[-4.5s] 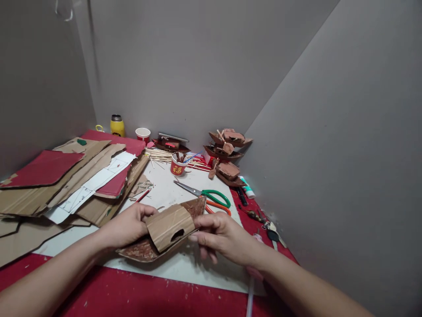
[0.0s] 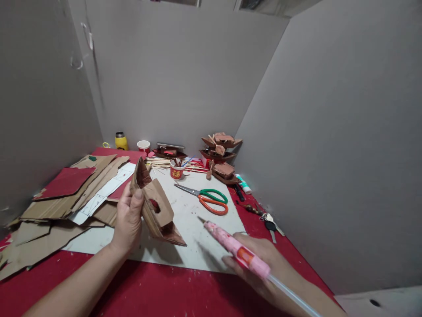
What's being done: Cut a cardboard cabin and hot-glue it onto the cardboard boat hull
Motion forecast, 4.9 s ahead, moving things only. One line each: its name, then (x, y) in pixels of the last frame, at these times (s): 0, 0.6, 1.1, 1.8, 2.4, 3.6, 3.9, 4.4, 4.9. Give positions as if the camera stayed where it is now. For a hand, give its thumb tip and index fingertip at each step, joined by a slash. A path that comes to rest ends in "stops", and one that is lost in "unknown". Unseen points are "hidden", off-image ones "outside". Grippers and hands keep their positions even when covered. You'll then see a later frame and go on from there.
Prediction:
cardboard boat with arched cabin: (154, 206) (155, 196) (159, 203) (191, 184) (175, 200) (157, 202) (151, 201) (166, 229) (166, 235)
pink hot glue gun: (237, 250) (250, 244) stops
left hand: (139, 187)/(145, 177) (144, 190)/(132, 175) (153, 205)/(127, 177) (159, 207)/(151, 187) (163, 210)/(161, 188) (142, 187)/(156, 183) (140, 183)/(162, 190) (163, 200)/(185, 217) (169, 209)/(185, 226)
right hand: (222, 253)/(216, 245) (234, 219)/(223, 209) (172, 219)/(162, 216) (196, 199)/(194, 202) (183, 212)/(181, 218) (147, 255)/(149, 220) (172, 254)/(162, 218) (209, 237)/(206, 242) (208, 249)/(216, 259)

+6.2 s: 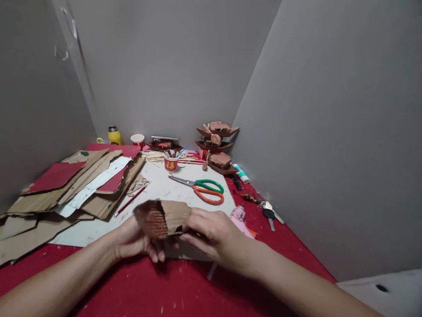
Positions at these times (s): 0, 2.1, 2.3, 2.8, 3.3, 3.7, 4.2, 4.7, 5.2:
cardboard boat with arched cabin: (165, 220) (150, 194) (140, 187) (125, 178) (120, 179) (116, 181) (119, 182) (120, 184) (116, 188)
scissors with green and orange handles: (199, 187) (208, 177) (217, 173) (210, 211) (217, 209) (219, 214) (221, 218) (219, 218) (210, 221)
left hand: (163, 210)/(175, 232) (145, 191)/(150, 178) (136, 190)/(136, 169) (129, 193)/(130, 173) (135, 200)/(131, 184) (137, 203)/(131, 189) (137, 206)/(135, 191) (140, 208)/(138, 190) (138, 210)/(135, 192)
right hand: (183, 235)/(182, 239) (208, 181)/(211, 179) (210, 188)/(215, 180) (211, 226)/(223, 216) (224, 220)/(238, 215) (226, 229)/(241, 221) (229, 229)/(250, 225) (224, 231)/(244, 226) (213, 233)/(232, 231)

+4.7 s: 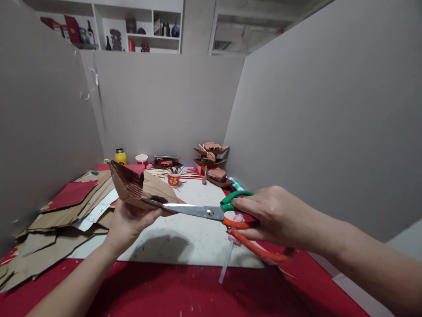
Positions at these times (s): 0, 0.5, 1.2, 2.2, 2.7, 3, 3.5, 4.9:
cardboard boat with arched cabin: (146, 191) (146, 193) (149, 195) (148, 195) (154, 198) stops
scissors with green and orange handles: (225, 217) (218, 219) (217, 223) (214, 225) (215, 227) (214, 227) (218, 232) hidden
left hand: (163, 209)/(159, 196) (165, 209)/(159, 196) (164, 210)/(159, 198) (165, 211)/(157, 200) (165, 213)/(157, 201) (167, 216)/(159, 202) (171, 218)/(165, 209) (157, 207)/(151, 189)
right hand: (230, 225)/(245, 222) (222, 227)/(236, 225) (218, 234)/(228, 226) (214, 237)/(223, 231) (215, 239)/(224, 233) (214, 238)/(225, 234) (219, 243)/(229, 239) unknown

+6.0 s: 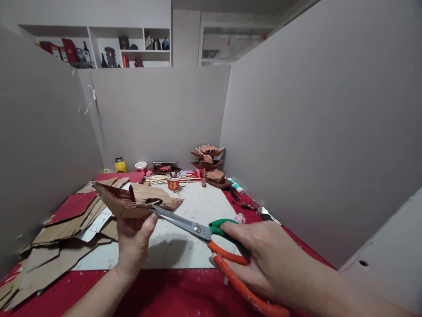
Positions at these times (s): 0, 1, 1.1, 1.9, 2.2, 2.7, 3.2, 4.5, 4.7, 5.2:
cardboard boat with arched cabin: (140, 200) (138, 203) (141, 203) (148, 204) (151, 205) (157, 208) (157, 204) (138, 195) (143, 199) (177, 214)
scissors with green and orange handles: (212, 237) (209, 237) (209, 238) (210, 237) (210, 236) (212, 239) (218, 211) (188, 201) stops
left hand: (156, 211)/(145, 196) (158, 213)/(151, 205) (159, 214)/(152, 206) (163, 216)/(154, 200) (164, 216)/(159, 203) (166, 219)/(156, 201) (153, 210)/(153, 189) (147, 206)/(142, 196) (149, 212)/(146, 200) (160, 239)/(158, 200)
right hand: (215, 253)/(227, 253) (212, 252)/(221, 248) (212, 253)/(220, 247) (210, 250)/(227, 246) (211, 252)/(227, 246) (214, 255)/(224, 247) (217, 213)/(228, 218) (187, 239)/(192, 242) (182, 201)/(176, 188) (198, 199)/(185, 194)

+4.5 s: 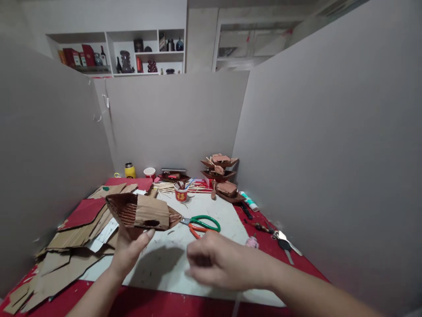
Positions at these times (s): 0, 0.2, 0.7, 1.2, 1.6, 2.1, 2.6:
cardboard boat with arched cabin: (146, 214) (150, 219) (184, 241) (193, 276) (190, 290) (191, 298) (182, 273)
left hand: (154, 228)/(149, 214) (155, 235)/(153, 219) (166, 270)/(166, 220) (170, 271)/(186, 254) (167, 280)/(187, 272) (174, 281)/(188, 292) (172, 268)/(182, 275)
right hand: (193, 270)/(199, 277) (190, 227)/(185, 211) (207, 227)/(194, 220) (209, 258)/(201, 258) (207, 274)/(195, 267) (204, 276)/(200, 278) (207, 247)/(203, 247)

